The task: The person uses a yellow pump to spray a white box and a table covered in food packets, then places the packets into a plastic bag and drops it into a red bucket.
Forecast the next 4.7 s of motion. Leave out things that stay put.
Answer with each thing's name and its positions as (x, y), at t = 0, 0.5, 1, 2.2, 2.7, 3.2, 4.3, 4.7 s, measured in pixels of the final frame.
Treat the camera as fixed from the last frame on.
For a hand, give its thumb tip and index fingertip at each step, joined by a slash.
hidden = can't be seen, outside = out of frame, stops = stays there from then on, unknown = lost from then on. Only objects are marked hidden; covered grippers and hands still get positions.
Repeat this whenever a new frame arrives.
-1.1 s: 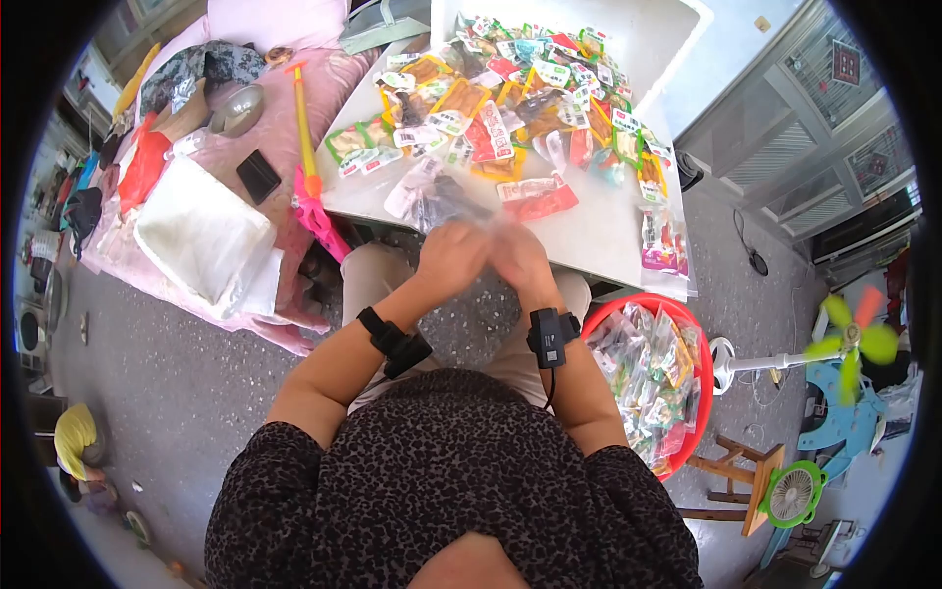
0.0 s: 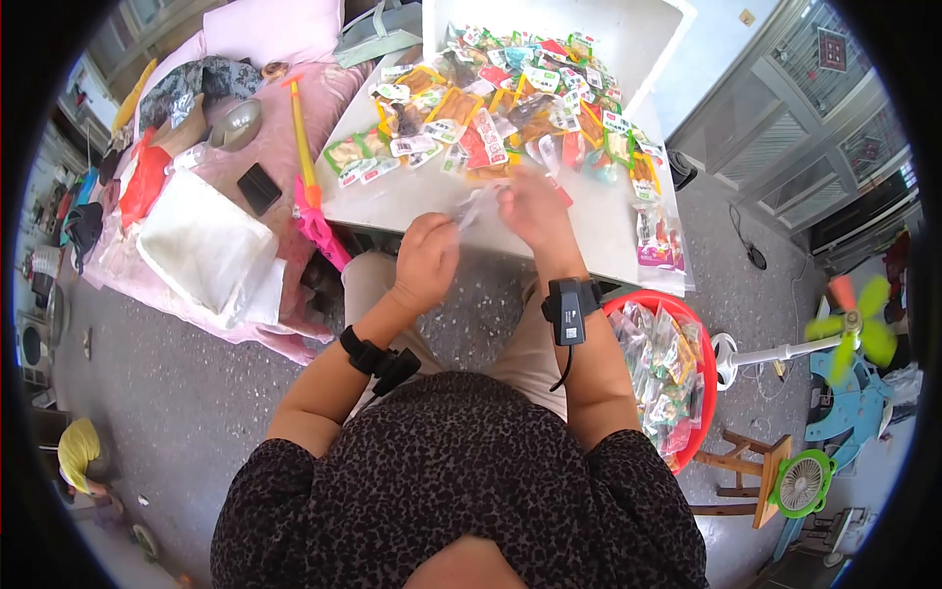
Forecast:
clear plastic bag filled with snack packets: (474, 211) (480, 246) (492, 280) (641, 340) (620, 364) (620, 364) hidden hidden
left hand: (452, 246)/(456, 228) (447, 212)/(455, 212) (475, 243)/(483, 237) (428, 274)/(431, 267) (416, 276)/(417, 270) (414, 277)/(414, 270) (241, 243)/(229, 237) (231, 276)/(227, 277)
right hand: (511, 187)/(505, 183) (533, 240)/(538, 225) (525, 262)/(530, 262) (690, 353)/(686, 356) (700, 422)/(697, 427) (688, 436)/(690, 436) (508, 304)/(509, 292) (511, 304)/(512, 293)

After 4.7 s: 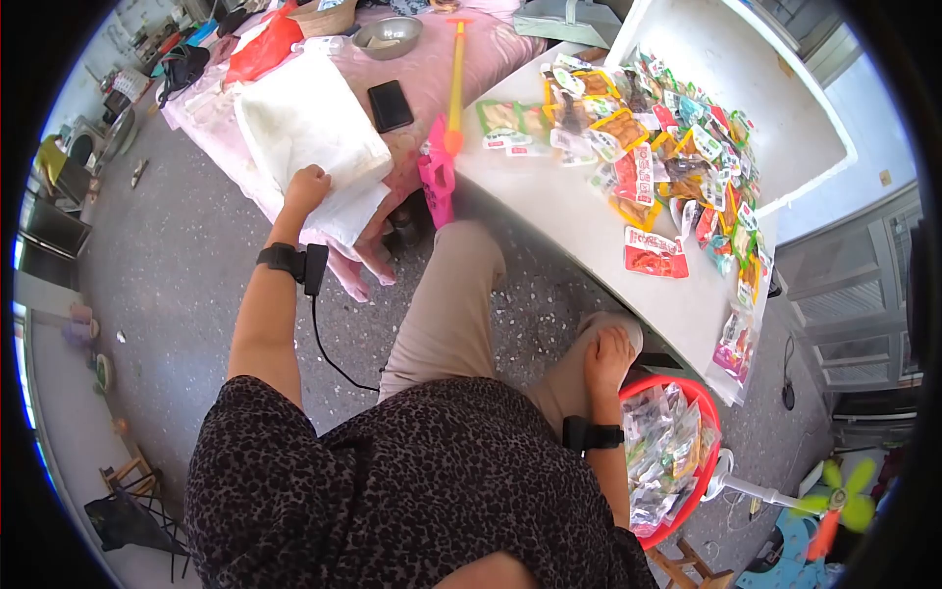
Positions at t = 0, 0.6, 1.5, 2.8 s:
empty clear zip bag: hidden (333, 168) (510, 296) (546, 302)
empty clear zip bag: hidden (330, 163) (474, 259) (301, 120)
left hand: (327, 178)/(321, 177) (314, 148)/(307, 154) (473, 340)/(478, 331) (300, 139)/(287, 124)
right hand: (595, 342)/(602, 333) (597, 343)/(602, 335) (540, 314)/(543, 304) (573, 327)/(576, 323)

